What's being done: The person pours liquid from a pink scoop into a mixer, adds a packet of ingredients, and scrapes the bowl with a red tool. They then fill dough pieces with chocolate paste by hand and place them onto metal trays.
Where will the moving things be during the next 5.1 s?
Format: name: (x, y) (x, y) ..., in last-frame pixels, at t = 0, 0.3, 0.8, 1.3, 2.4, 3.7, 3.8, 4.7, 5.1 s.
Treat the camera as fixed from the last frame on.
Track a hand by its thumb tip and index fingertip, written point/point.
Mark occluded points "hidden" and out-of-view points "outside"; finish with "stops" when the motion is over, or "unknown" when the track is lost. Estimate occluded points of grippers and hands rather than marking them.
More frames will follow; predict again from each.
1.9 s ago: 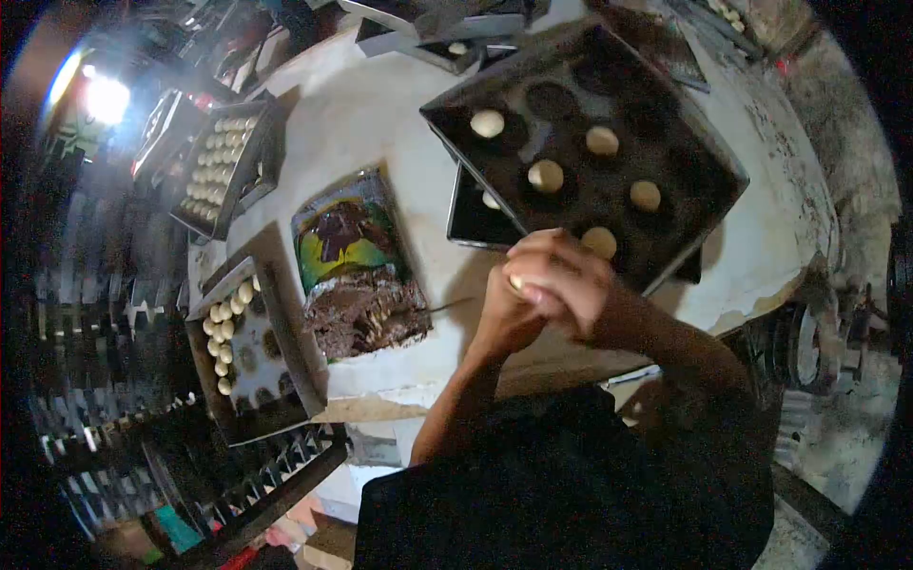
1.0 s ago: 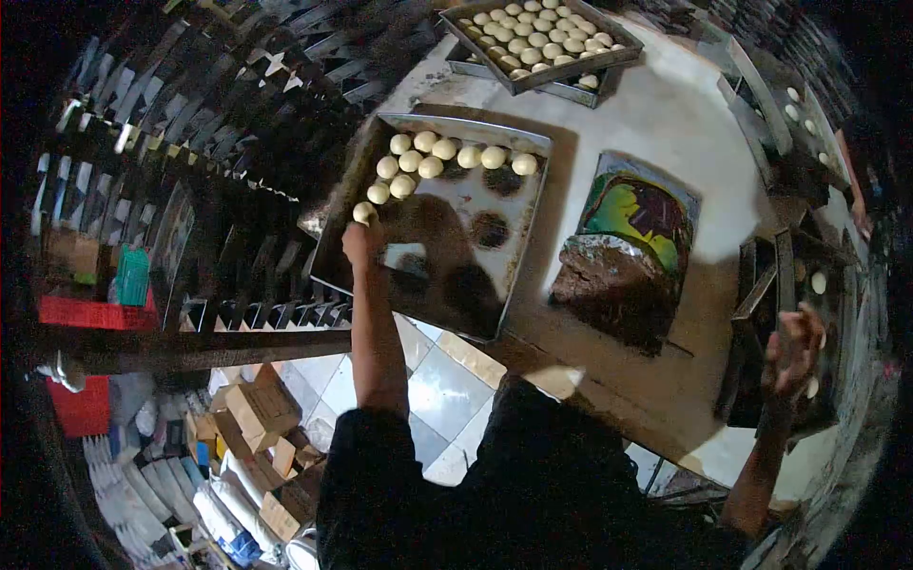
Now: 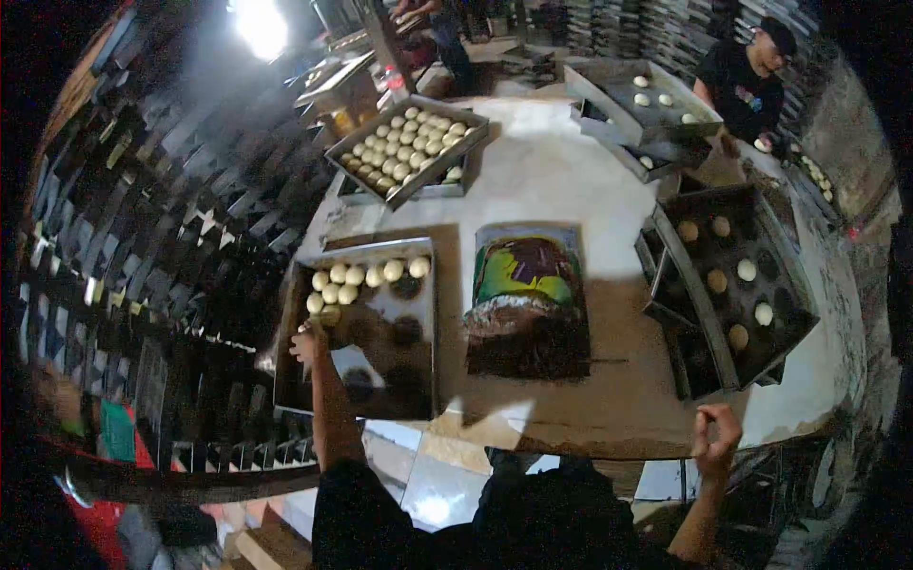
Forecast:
pale dough ball: (307, 329) (509, 364) (625, 400) (490, 541) (481, 405) outside outside (747, 461) (779, 323)
metal fork: (599, 361) (599, 361) hidden hidden (553, 366) (596, 362) stops
left hand: (315, 321)/(299, 333) (512, 363)/(500, 351) (605, 404)/(590, 378) (488, 522)/(502, 506) (460, 412)/(463, 398) outside/(412, 547) outside (726, 480)/(703, 404) (747, 348)/(736, 351)
right hand: (705, 414)/(704, 410) (599, 399)/(594, 385) (637, 414)/(636, 383) (505, 491)/(488, 476) (570, 372)/(552, 362) (422, 569)/(427, 543) outside/(428, 565) (699, 472)/(711, 460) (761, 352)/(765, 329)

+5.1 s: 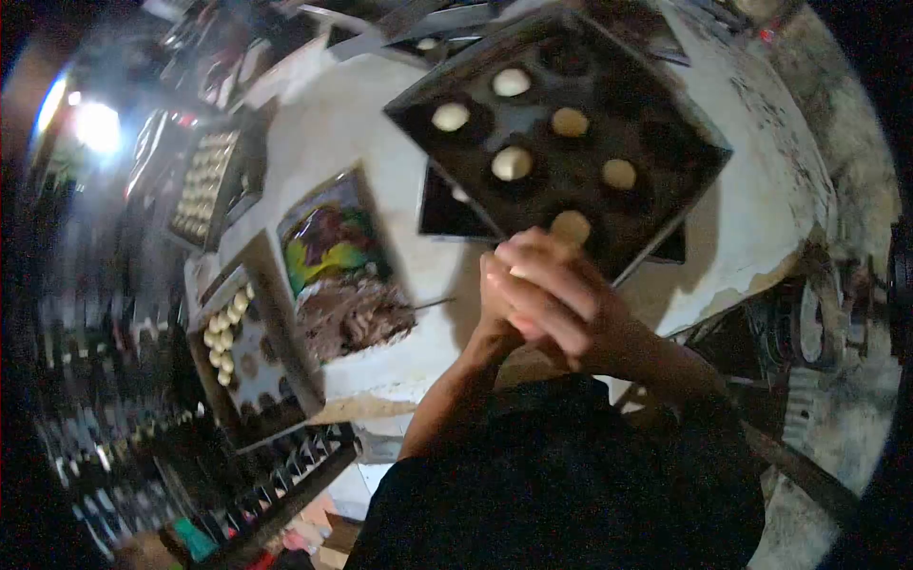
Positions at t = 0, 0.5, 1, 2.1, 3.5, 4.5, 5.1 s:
pale dough ball: (519, 274) (609, 94) hidden (614, 89) stops
pale dough ball: (227, 363) (227, 363) (227, 363) (341, 410) (313, 437) (299, 396) (321, 565)
metal fork: (422, 305) (422, 305) (422, 305) hidden (370, 325) (425, 304) (425, 304)
left hand: (554, 269)/(538, 275) (434, 297)/(408, 256) (230, 375)/(230, 382) (357, 410)/(340, 387) (302, 446)/(304, 426) (310, 401)/(299, 377) (332, 565)/(320, 559)
right hand: (526, 312)/(507, 282) (602, 101)/(606, 84) (505, 183)/(496, 138) (371, 429)/(342, 392) (374, 343)/(355, 335) (311, 407)/(307, 384) (326, 567)/(321, 554)

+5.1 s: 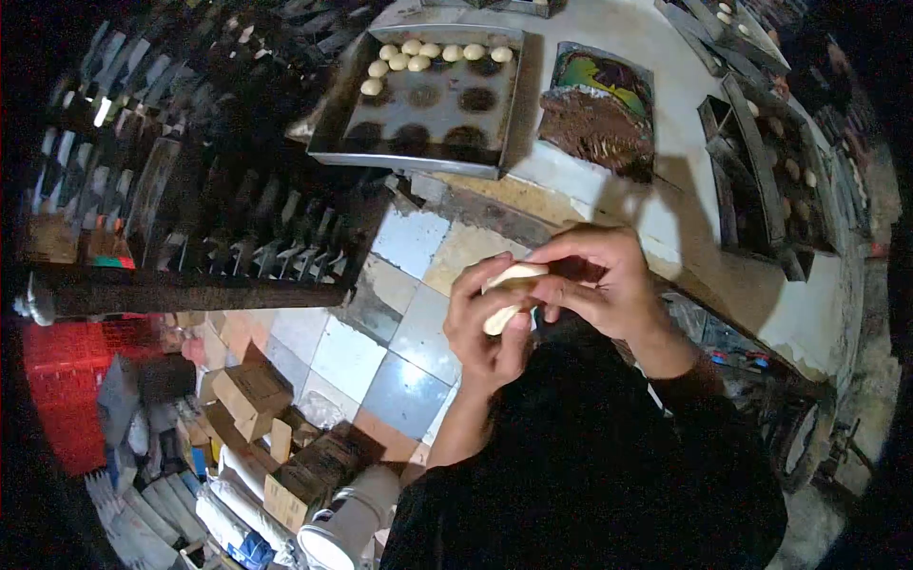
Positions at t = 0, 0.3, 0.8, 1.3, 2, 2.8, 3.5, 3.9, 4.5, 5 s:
pale dough ball: (509, 294) (504, 323) (767, 212) (805, 216) (816, 222) stops
pale dough ball: (371, 87) (371, 87) (371, 87) (371, 87) (371, 87) (489, 41) (759, 165) (603, 233) (528, 183) (543, 164)
metal fork: (662, 180) (662, 180) (662, 180) (662, 180) (662, 180) (662, 180) (662, 180) (662, 180) (656, 182) (609, 160)
left hand: (525, 308)/(519, 282) (559, 335)/(492, 274) (794, 236)/(767, 181) (793, 229)/(782, 224) (739, 149)/(734, 133) (498, 55)/(484, 40) (766, 173)/(743, 131) (601, 236)/(609, 236) (519, 184)/(524, 176) (531, 159)/(522, 155)
right hand: (533, 297)/(528, 274) (521, 345)/(522, 309) (770, 246)/(789, 225) (836, 215)/(836, 199) (808, 230)/(816, 215) (738, 132)/(737, 127) (750, 157)/(744, 150) (615, 197)/(593, 192) (666, 181)/(662, 169) (629, 168)/(618, 159)

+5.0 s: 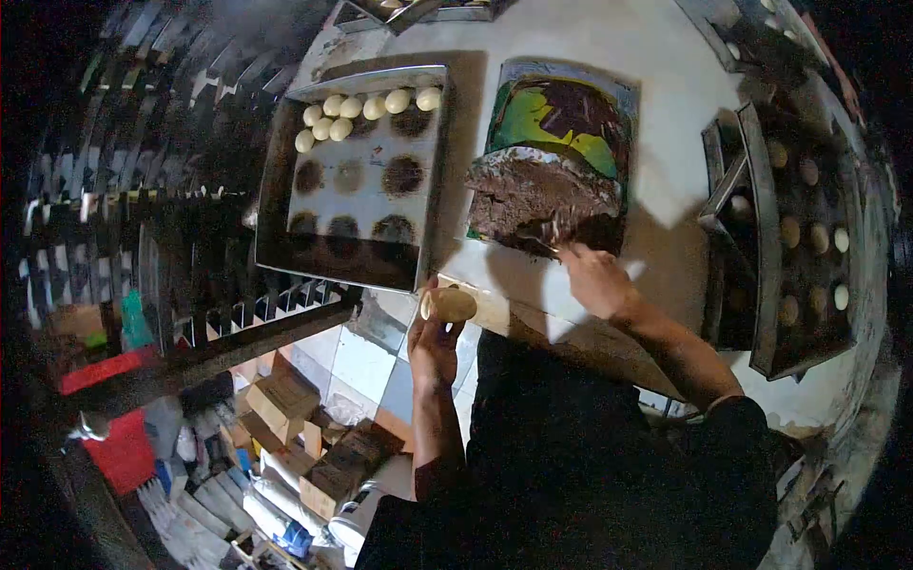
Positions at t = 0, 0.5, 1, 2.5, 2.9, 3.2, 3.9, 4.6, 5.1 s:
pale dough ball: (448, 305) (540, 251) (510, 294) (690, 486) (797, 343) (802, 303) (836, 174) stops
pale dough ball: (341, 128) (341, 128) (341, 128) (341, 128) (341, 128) (341, 128) (341, 128) (378, 123) (617, 338)
metal fork: (558, 247) (564, 257) (633, 262) stops
left hand: (430, 307)/(432, 285) (511, 247)/(533, 231) (480, 292)/(502, 262) (696, 530)/(703, 492) (832, 352)/(818, 334) (794, 311)/(794, 300) (482, 257)/(470, 248) (391, 132)/(369, 126) (628, 349)/(616, 298)
right hand: (576, 269)/(565, 253) (591, 274)/(578, 251) (545, 310)/(542, 294) (698, 503)/(718, 502) (821, 370)/(817, 353) (830, 337)/(843, 317) (836, 173)/(842, 156) (690, 271)/(688, 250) (640, 382)/(656, 344)

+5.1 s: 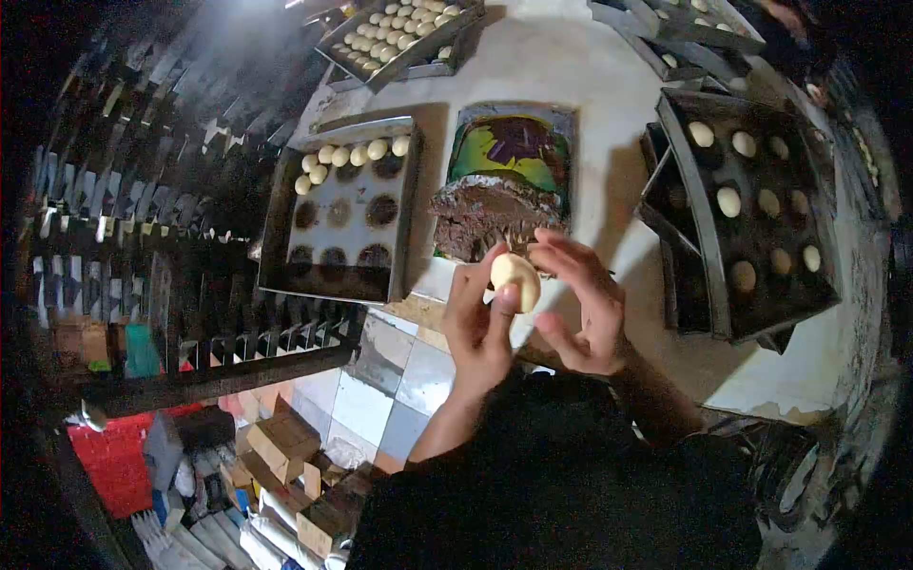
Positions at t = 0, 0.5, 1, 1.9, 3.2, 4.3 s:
pale dough ball: (515, 282) (408, 396) (401, 379) (472, 261) (310, 433) (302, 265)
metal fork: (581, 263) (581, 263) (575, 257) (502, 265) (577, 263) (577, 263)
left hand: (524, 289)/(505, 248) (395, 400)/(414, 388) (376, 379)/(404, 364) (447, 254)/(469, 247) (318, 437)/(287, 426) (312, 260)/(310, 253)
right hand: (530, 308)/(530, 267) (411, 371)/(415, 358) (592, 266)/(585, 250) (520, 267)/(508, 260) (301, 468)/(282, 442) (263, 261)/(254, 245)

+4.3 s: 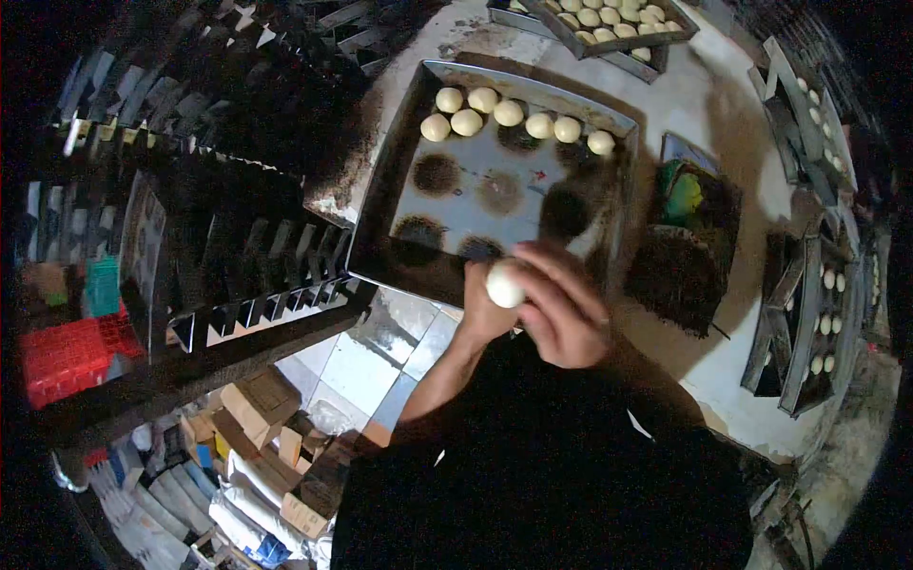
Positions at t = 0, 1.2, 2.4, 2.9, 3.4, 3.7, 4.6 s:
pale dough ball: (505, 284) (500, 190) stops
pale dough ball: (435, 127) (606, 231) (590, 434) (599, 374) (631, 325) (675, 314) (559, 440)
metal fork: (716, 329) (716, 329) (716, 329) (712, 322) (695, 323) (704, 325) (721, 343)
left hand: (533, 284)/(528, 272) (635, 240)/(622, 194) (592, 461)/(604, 447) (617, 395)/(624, 384) (666, 332)/(658, 312) (696, 318)/(702, 309) (592, 502)/(553, 490)
right hand: (525, 303)/(515, 270) (646, 252)/(634, 238) (631, 451)/(603, 436) (716, 336)/(717, 317) (705, 335)/(699, 331) (714, 344)/(714, 328) (588, 507)/(600, 502)

